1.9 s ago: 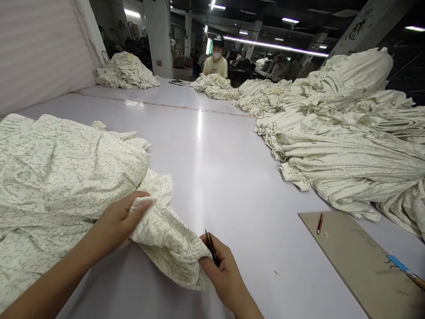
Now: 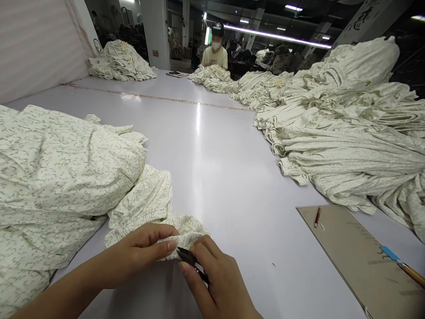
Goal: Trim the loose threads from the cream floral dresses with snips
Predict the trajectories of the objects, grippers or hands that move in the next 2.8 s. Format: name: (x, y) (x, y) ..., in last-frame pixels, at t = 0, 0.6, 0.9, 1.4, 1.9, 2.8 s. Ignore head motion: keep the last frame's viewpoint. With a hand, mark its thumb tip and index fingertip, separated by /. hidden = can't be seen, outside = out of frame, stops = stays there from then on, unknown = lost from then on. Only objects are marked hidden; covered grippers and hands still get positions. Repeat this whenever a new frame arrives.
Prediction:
black thread snips: (192, 262) (193, 264) (204, 248) (185, 252) (187, 260) (247, 242)
cream floral dress: (149, 209) (150, 209) (151, 212) (148, 214) (149, 213) (160, 208)
left hand: (183, 239)/(177, 260) (176, 250)/(175, 260) (162, 218)/(161, 215) (172, 233)/(171, 232) (173, 228)/(170, 227) (125, 206)/(131, 198)
right hand: (183, 263)/(185, 270) (185, 263)/(188, 275) (193, 247)/(198, 260) (174, 253)/(179, 264) (174, 263)/(178, 269) (232, 232)/(246, 250)

